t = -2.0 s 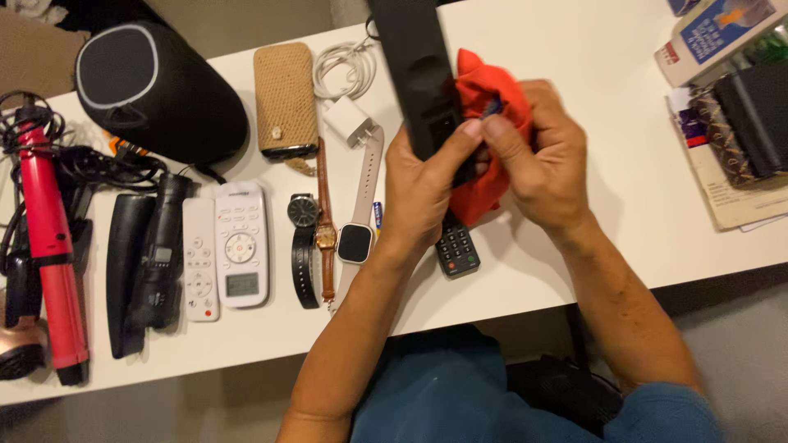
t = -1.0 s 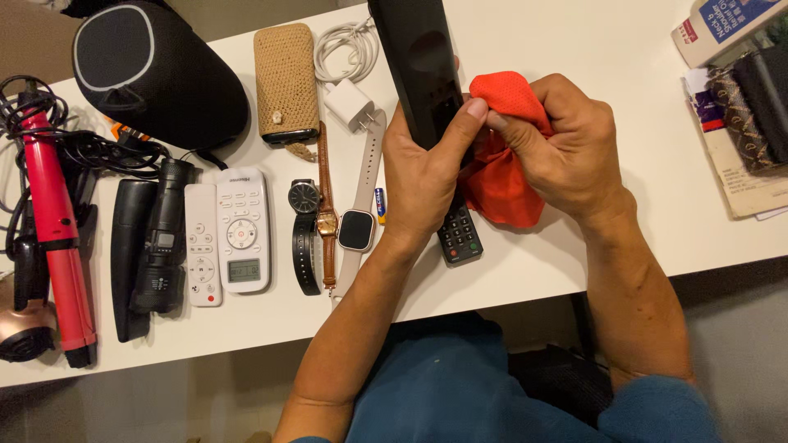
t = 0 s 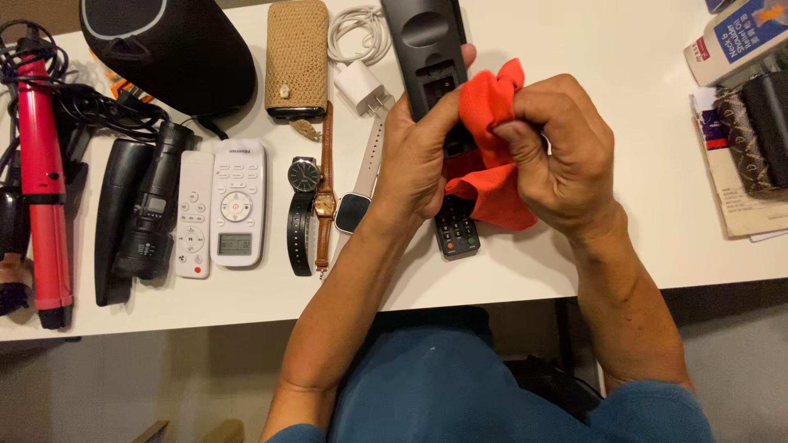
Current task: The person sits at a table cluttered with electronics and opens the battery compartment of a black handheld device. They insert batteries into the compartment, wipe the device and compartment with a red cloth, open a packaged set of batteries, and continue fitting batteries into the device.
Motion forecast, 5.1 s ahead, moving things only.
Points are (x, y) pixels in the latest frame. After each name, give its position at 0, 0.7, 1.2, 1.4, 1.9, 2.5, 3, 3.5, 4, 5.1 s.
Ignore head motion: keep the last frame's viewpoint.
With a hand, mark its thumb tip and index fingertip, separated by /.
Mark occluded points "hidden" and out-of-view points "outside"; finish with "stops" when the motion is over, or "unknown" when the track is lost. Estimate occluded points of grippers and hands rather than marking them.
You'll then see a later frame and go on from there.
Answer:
large black remote control: (430, 52) (445, 69) (454, 72) (447, 70) (440, 69) (457, 76) (457, 79) (452, 75) (451, 70) (396, 97)
red cloth: (492, 148) (513, 145) (516, 163) (523, 186) (517, 152) stops
blue and yellow battery: hidden (498, 113) (506, 125) (503, 122) (498, 119) (524, 97) (476, 125) (472, 115) (467, 109) (409, 91)
left hand: (462, 86)/(469, 54) (485, 95)/(487, 60) (492, 110)/(491, 74) (487, 106)/(484, 68) (480, 105)/(475, 74) (441, 79)/(487, 64) (412, 83)/(484, 106) (416, 92)/(463, 86) (439, 110)/(417, 62) (351, 66)/(405, 71)
right hand: (497, 121)/(510, 120) (547, 104)/(565, 88) (547, 98)/(559, 92) (534, 120)/(535, 111) (508, 150)/(511, 108) (531, 105)/(537, 90) (472, 139)/(493, 139) (459, 148)/(484, 135) (464, 140)/(473, 120) (448, 168)/(445, 160)

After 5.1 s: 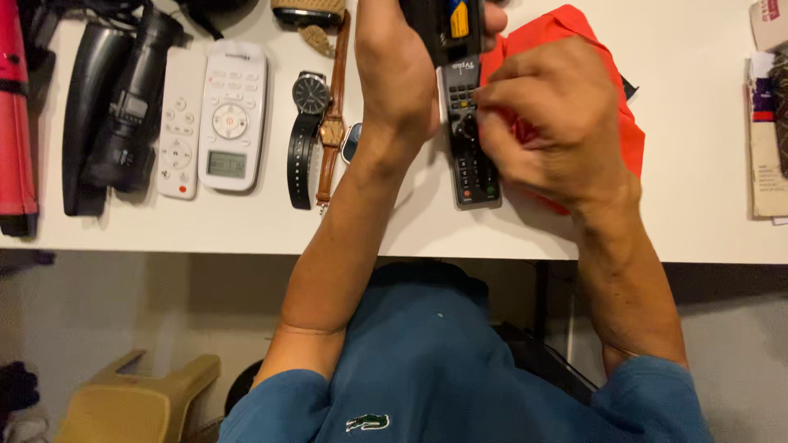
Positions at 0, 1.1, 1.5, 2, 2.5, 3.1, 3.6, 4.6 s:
large black remote control: (441, 18) outside outside outside outside outside outside outside
blue and yellow battery: (458, 12) (467, 2) outside (473, 3) (474, 1) outside (523, 11) hidden
blue and yellow battery: hidden hidden hidden hidden hidden outside outside (535, 3)
right hand: (488, 114)/(489, 103) (417, 146)/(408, 116) (429, 127)/(423, 81) (449, 115)/(443, 98) (491, 93)/(475, 65) outside outside (530, 31)/outside

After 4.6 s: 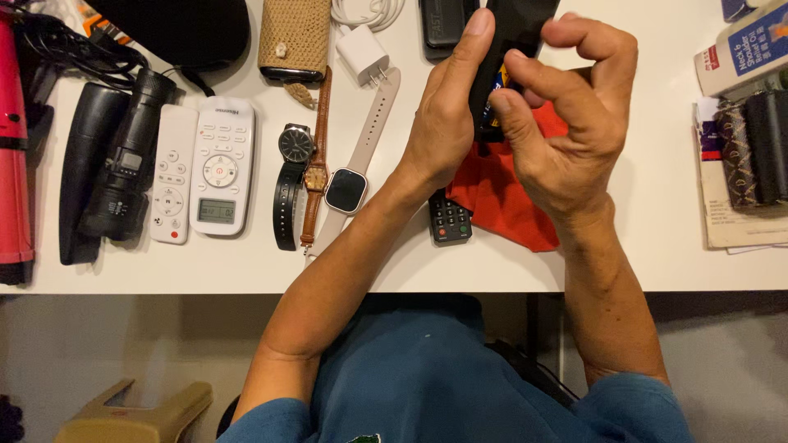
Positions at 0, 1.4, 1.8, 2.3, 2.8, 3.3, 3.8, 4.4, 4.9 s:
large black remote control: (511, 37) (503, 27) (517, 37) (525, 30) (492, 13) (490, 32) (479, 63) (479, 62) (474, 48)
red cloth: (505, 185) (508, 187) (529, 203) (629, 69) (509, 57) (517, 99) (523, 95) (526, 101) (577, 83)
blue and yellow battery: hidden (501, 84) (512, 90) (513, 88) hidden hidden hidden (489, 114) (479, 80)
blue and yellow battery: (496, 92) (483, 90) (494, 94) (496, 86) (487, 97) (479, 107) (471, 115) (473, 105) (458, 78)
left hand: (463, 50)/(500, 51) (493, 32)/(523, 38) (497, 57)/(535, 46) (494, 31)/(531, 70) (455, 34)/(480, 4) (463, 25)/(518, 43) (454, 36)/(496, 43) (451, 42)/(491, 26) (422, 22)/(516, 21)
right hand: (497, 102)/(509, 67) (492, 185)/(500, 150) (524, 173)/(530, 156) (693, 90)/(658, 29) (480, 86)/(534, 12) (484, 118)/(523, 49) (499, 97)/(527, 29) (513, 61)/(524, 46) (651, 4)/(619, 1)

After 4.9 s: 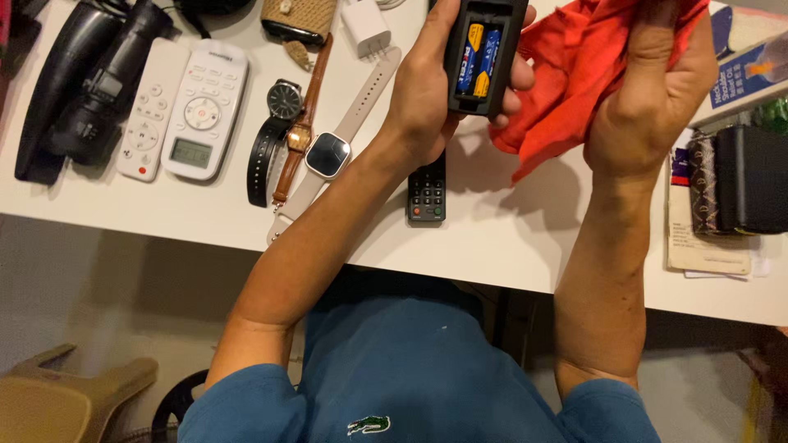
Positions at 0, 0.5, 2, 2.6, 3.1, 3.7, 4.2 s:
large black remote control: (488, 31) (473, 35) (485, 54) (501, 37) (502, 38) (489, 47) (487, 32)
red cloth: (579, 74) (513, 95) (513, 195) stops
blue and yellow battery: (469, 58) (469, 54) (474, 61) (484, 62) (485, 62) (481, 56) (479, 48)
black battery cover: hidden hidden (545, 124) (549, 108) (663, 33) (555, 37) (518, 45)
left hand: outside/(530, 13) outside/(476, 8) (453, 11)/(508, 46) outside/(517, 44) outside/(513, 40) (459, 3)/(502, 38) (454, 6)/(497, 23)
right hand: (653, 8)/(625, 5) (514, 46)/(518, 38) (549, 127)/(576, 103) (551, 126)/(567, 115) (650, 45)/(641, 58) (565, 82)/(560, 46) (516, 74)/(533, 15)

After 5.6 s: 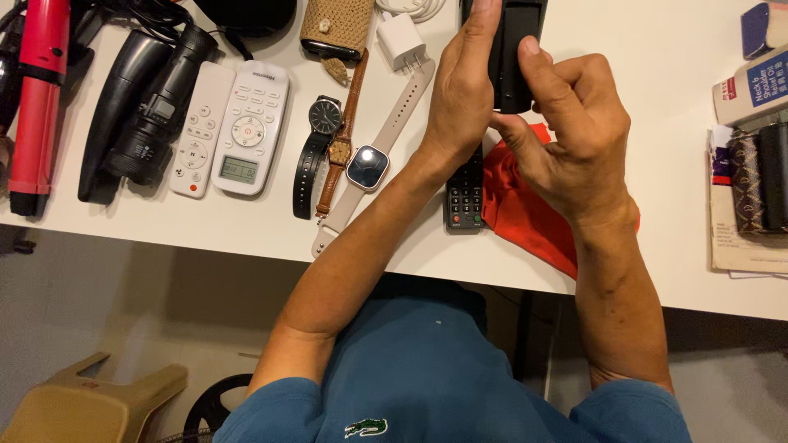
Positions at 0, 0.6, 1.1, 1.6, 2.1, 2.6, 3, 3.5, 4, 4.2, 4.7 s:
large black remote control: (520, 31) (515, 25) outside outside outside outside outside outside outside outside (488, 2)
black battery cover: (517, 59) (516, 56) (524, 42) (521, 14) (518, 27) (513, 22) (513, 22) (514, 21) (507, 30) (495, 23) (484, 19)
left hand: (482, 20)/outside outside/(523, 14) outside/(532, 19) outside outside/(525, 8) outside/(517, 16) outside/(519, 23) outside outside/(526, 23) outside/(518, 3) outside
right hand: (489, 118)/(524, 53) (490, 121)/(520, 64) (504, 111)/(528, 40) (494, 86)/(529, 13) (487, 90)/(510, 38) (483, 82)/(501, 51) (483, 79)/(504, 47) (485, 92)/(513, 42) (489, 96)/(532, 41) (535, 78)/(561, 67) (510, 189)/(528, 173)

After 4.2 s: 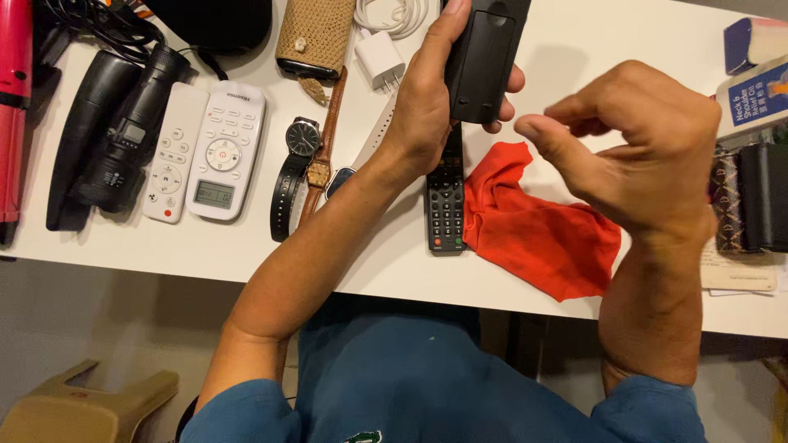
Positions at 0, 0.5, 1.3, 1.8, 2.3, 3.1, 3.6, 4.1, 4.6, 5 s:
large black remote control: (488, 34) (477, 40) (509, 42) (518, 52) (526, 62) (521, 94) (519, 78) (479, 111) (545, 106) (547, 104)
red cloth: (537, 228) (534, 244) (561, 79) (524, 44) (565, 41) (576, 79) (569, 72) (538, 76) (597, 86) (597, 87)
black battery cover: (484, 64) (473, 57) (494, 82) hidden hidden (515, 121) (511, 108) (519, 121) (527, 135) (530, 136)
left hand: (446, 9)/(507, 42) (436, 10)/(499, 27) (473, 18)/(531, 51) (492, 81)/(503, 48) (502, 33)/(548, 46) (510, 40)/(556, 72) (498, 37)/(546, 88) (473, 15)/(523, 25) (535, 62)/(554, 128) (539, 65)/(557, 128)
right hand: (525, 126)/(552, 114) (500, 223)/(518, 206) (588, 76)/(600, 76) (506, 109)/(517, 31) (551, 82)/outside (556, 78)/(603, 10) (563, 53)/(570, 31) (501, 95)/(559, 7) (640, 28)/(624, 16) (661, 8)/(600, 36)

